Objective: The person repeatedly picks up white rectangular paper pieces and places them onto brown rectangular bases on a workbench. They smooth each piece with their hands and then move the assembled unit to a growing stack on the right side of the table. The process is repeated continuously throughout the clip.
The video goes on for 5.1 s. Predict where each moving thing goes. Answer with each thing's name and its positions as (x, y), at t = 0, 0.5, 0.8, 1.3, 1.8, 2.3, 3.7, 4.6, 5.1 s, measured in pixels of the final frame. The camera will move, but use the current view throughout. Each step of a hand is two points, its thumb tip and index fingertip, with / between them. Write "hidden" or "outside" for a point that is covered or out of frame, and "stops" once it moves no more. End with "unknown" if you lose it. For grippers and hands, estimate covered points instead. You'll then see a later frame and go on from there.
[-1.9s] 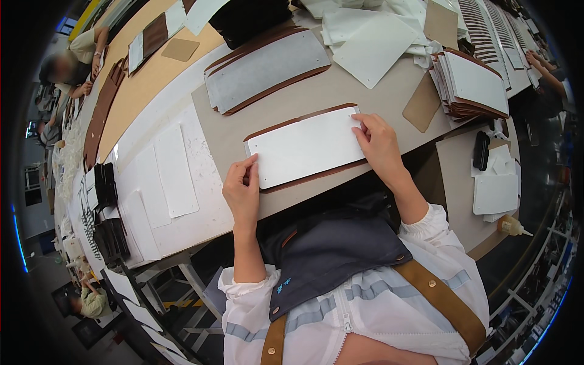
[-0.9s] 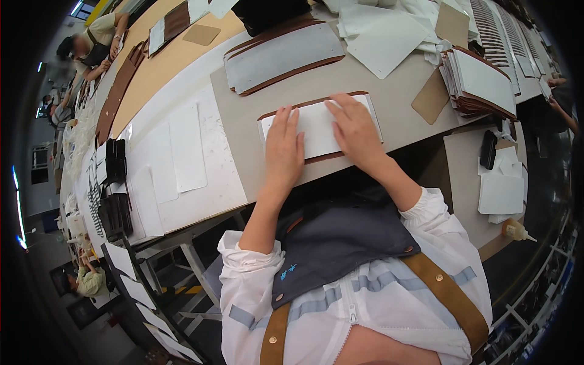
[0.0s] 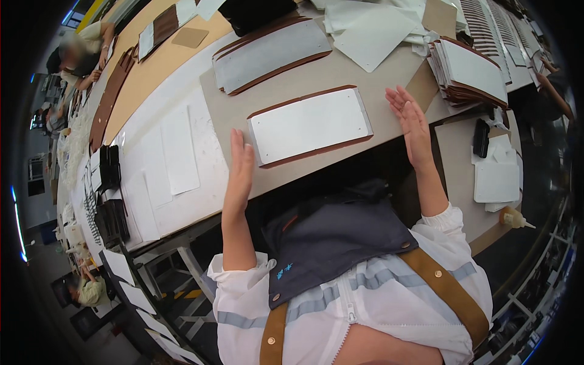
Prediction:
white rectangular paper piece: (309, 126) (310, 126) (311, 117) (483, 69) (475, 74) stops
brown base with grey lining: (309, 126) (310, 126) (313, 115) (483, 70) (479, 74) (479, 74) hidden hidden hidden
white rectangular paper piece: (180, 151) (180, 151) (180, 151) (180, 151) (180, 151) (180, 151) (183, 150) (190, 164) (265, 143)
brown base with grey lining: (271, 55) (271, 55) (271, 55) (271, 55) (271, 55) (272, 53) (311, 128) (317, 135) (317, 135)
left hand: (262, 148)/(239, 127) (256, 128)/(254, 125) (251, 125)/(254, 120) (272, 129)/(274, 129) (285, 74)/(277, 52) (291, 88)/(269, 62) (217, 193)/(186, 175) (169, 197)/(162, 203) (223, 169)/(214, 158)
right hand: (407, 103)/(395, 87) (368, 116)/(364, 97) (377, 108)/(373, 96) (521, 80)/(520, 81) (370, 99)/(374, 79) (332, 86)/(329, 74) (332, 175)/(322, 134) (313, 153)/(307, 129) (340, 120)/(338, 103)

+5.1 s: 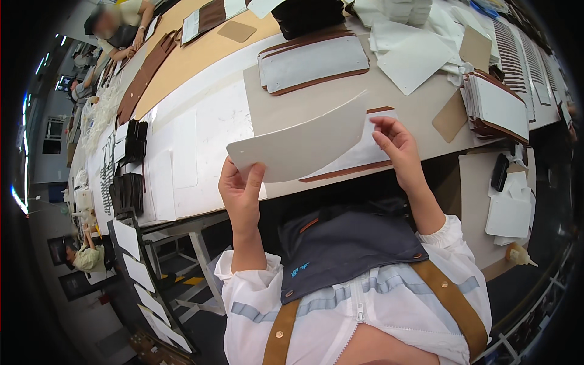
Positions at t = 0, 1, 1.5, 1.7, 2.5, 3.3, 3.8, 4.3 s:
white rectangular paper piece: (303, 146) (338, 141) (348, 145) stops
left hand: (259, 164)/(251, 152) (281, 155)/(264, 137) (299, 159)/(295, 144) stops
right hand: (373, 135)/(372, 119) (399, 140)/(396, 137) (402, 138)/(400, 131) (401, 137)/(399, 130) (402, 138)/(401, 127) (402, 140)/(399, 129) (400, 140)/(397, 132) (400, 141)/(396, 134)

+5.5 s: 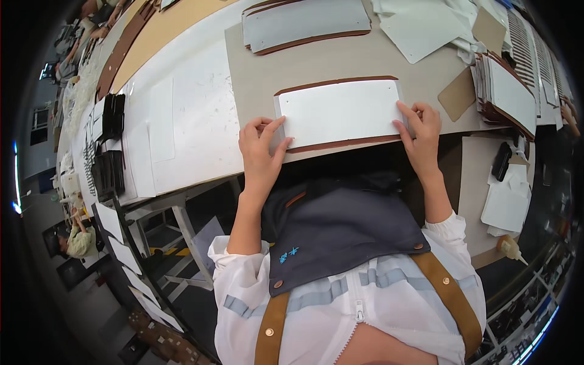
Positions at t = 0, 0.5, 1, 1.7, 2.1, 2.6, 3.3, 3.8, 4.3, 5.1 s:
white rectangular paper piece: (340, 113) (338, 113) (336, 113) (338, 113) (356, 138) (521, 87) (509, 91) stops
brown base with grey lining: (340, 113) (340, 113) (340, 113) (338, 113) (355, 139) (522, 89) (512, 93) (512, 93) (512, 93) hidden
brown base with grey lining: (307, 23) (307, 23) (307, 23) (307, 23) (307, 23) (307, 23) (307, 23) (304, 22) (305, 18) (334, 105)
left hand: (288, 140)/(283, 120) (314, 122)/(315, 92) (333, 130)/(313, 95) (255, 139)/(250, 119) (262, 136)/(262, 121) (267, 135)/(270, 124) (310, 43)/(295, 19) (263, 55)/(237, 49) (263, 31)/(270, 38) (184, 137)/(165, 131)
right hand: (396, 123)/(400, 104) (360, 110)/(356, 84) (341, 120)/(344, 84) (341, 139)/(351, 93) (367, 154)/(350, 137) (533, 122)/(531, 92) (380, 108)/(378, 94) (381, 107)/(379, 96) (381, 106)/(379, 94) (363, 135)/(355, 116)

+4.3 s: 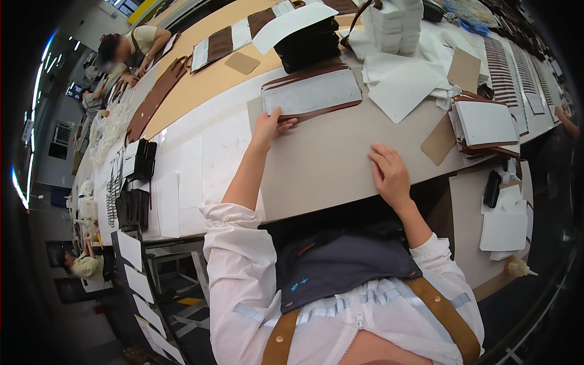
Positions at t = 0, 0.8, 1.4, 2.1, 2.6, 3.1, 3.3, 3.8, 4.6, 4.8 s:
white rectangular paper piece: (191, 172) (191, 172) (215, 205) (301, 180) (336, 176) (341, 163) stops
brown base with grey lining: (312, 93) (337, 166) stops
left hand: (280, 105)/(285, 110) (212, 189)/(194, 182) (226, 239)/(220, 227) (262, 197)/(260, 187) (287, 190)/(285, 186) (298, 181)/(294, 166) (299, 180)/(297, 170) stops
right hand: (375, 164)/(373, 154) (362, 191)/(354, 175) (359, 196)/(355, 170) (372, 166)/(372, 164) (395, 167)/(392, 164) (392, 148)/(390, 137) (389, 149)/(387, 139) stops

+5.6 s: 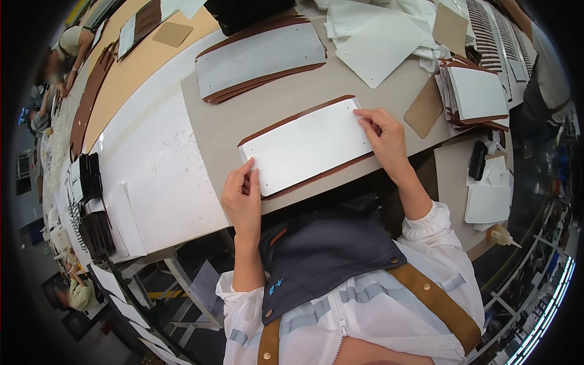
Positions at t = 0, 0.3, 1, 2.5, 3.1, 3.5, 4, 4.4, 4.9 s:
white rectangular paper piece: (308, 146) (308, 146) (307, 147) (310, 142) (306, 145) (313, 142) (484, 87) (485, 98) (485, 98)
brown base with grey lining: (307, 146) (307, 146) (307, 146) (307, 146) (307, 147) (315, 144) (483, 87) (485, 99) (485, 99)
right hand: (361, 121)/(358, 113) (361, 122)/(357, 114) (361, 120)/(357, 113) (301, 158)/(294, 122) (354, 129)/(367, 99) (359, 122)/(369, 97) (526, 98)/(521, 88) (470, 86)/(482, 76) (353, 135)/(354, 121)

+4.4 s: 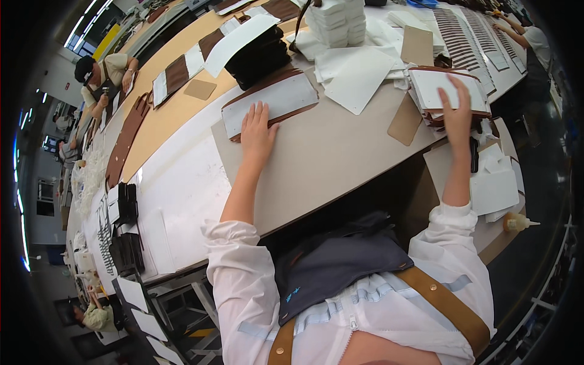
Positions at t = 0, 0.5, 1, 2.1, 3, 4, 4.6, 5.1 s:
brown base with grey lining: (271, 104) (272, 102) (285, 128) (302, 173) (306, 174) (309, 179) stops
white rectangular paper piece: (238, 40) (238, 40) (238, 40) (238, 40) (238, 40) (289, 120) (308, 153) (309, 178)
left hand: (276, 123)/(266, 104) (274, 114)/(268, 113) (289, 146)/(286, 143) (323, 198)/(322, 187) (233, 85)/(217, 65) (229, 123)/(236, 118) (259, 171)/(259, 166) (270, 201)/(269, 193)
right hand: (438, 89)/(447, 76) (352, 156)/(351, 144) (359, 150)/(356, 144) (344, 177)/(338, 161) (355, 160)/(352, 148) (355, 114)/(354, 113) (368, 142)/(366, 141) (361, 162)/(357, 143)

